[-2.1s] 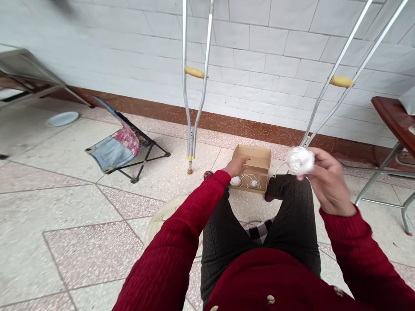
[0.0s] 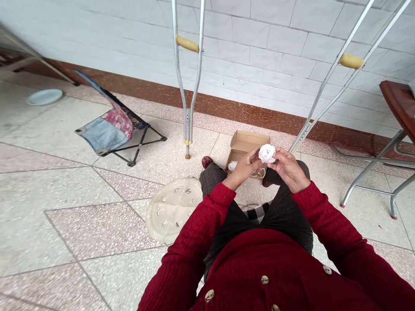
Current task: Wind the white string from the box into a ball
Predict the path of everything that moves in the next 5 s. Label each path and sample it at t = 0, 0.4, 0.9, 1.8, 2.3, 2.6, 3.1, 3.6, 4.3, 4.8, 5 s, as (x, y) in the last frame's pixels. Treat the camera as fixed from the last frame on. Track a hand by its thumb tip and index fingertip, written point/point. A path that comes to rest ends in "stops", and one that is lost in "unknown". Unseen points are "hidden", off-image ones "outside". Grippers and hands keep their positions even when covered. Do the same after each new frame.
white string ball: (267, 154) (270, 152) (293, 136) (269, 158) (264, 180) (279, 143) (273, 190) (272, 151) (276, 139) (264, 182) (265, 182)
left hand: (266, 162)/(266, 148) (264, 174)/(264, 180) (250, 184)/(250, 189) (261, 188)/(256, 199) (256, 164)/(254, 173) (267, 177)/(265, 188) (258, 173)/(254, 182) (262, 173)/(260, 182) (262, 176)/(262, 183) (259, 174)/(260, 178) (256, 167)/(261, 167)
right hand: (271, 154)/(270, 149) (275, 151)/(275, 148) (300, 136)/(298, 133) (271, 160)/(271, 153) (269, 185)/(265, 174) (282, 146)/(280, 139) (276, 187)/(269, 180) (272, 155)/(275, 147) (279, 141)/(283, 135) (269, 185)/(263, 178) (271, 183)/(266, 174)

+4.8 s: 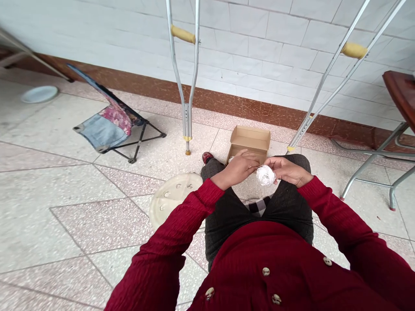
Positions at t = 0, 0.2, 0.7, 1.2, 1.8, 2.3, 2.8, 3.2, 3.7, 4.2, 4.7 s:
white string ball: (265, 175) (266, 176) (296, 152) (286, 160) (275, 169) (295, 160) (343, 153) (363, 169) (270, 150) (281, 137) (275, 139)
left hand: (259, 168)/(261, 172) (257, 161)/(262, 161) (248, 165)/(249, 172) (269, 153)/(273, 142) (272, 162)/(274, 163) (249, 160)/(248, 166) (228, 143)/(230, 144) (212, 125)/(216, 123) (269, 149)/(272, 143) (264, 170)/(264, 178) (270, 150)/(272, 152)
right hand: (270, 178)/(264, 171) (272, 176)/(267, 168) (297, 155)/(291, 146) unknown

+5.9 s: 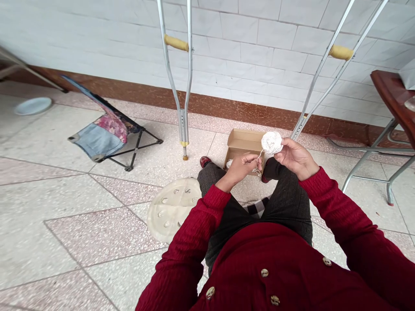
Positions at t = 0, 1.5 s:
white string ball: (272, 143) (267, 171)
left hand: (260, 161)/(263, 167) (254, 169)/(255, 179)
right hand: (278, 141)/(277, 136) (272, 172)/(263, 164)

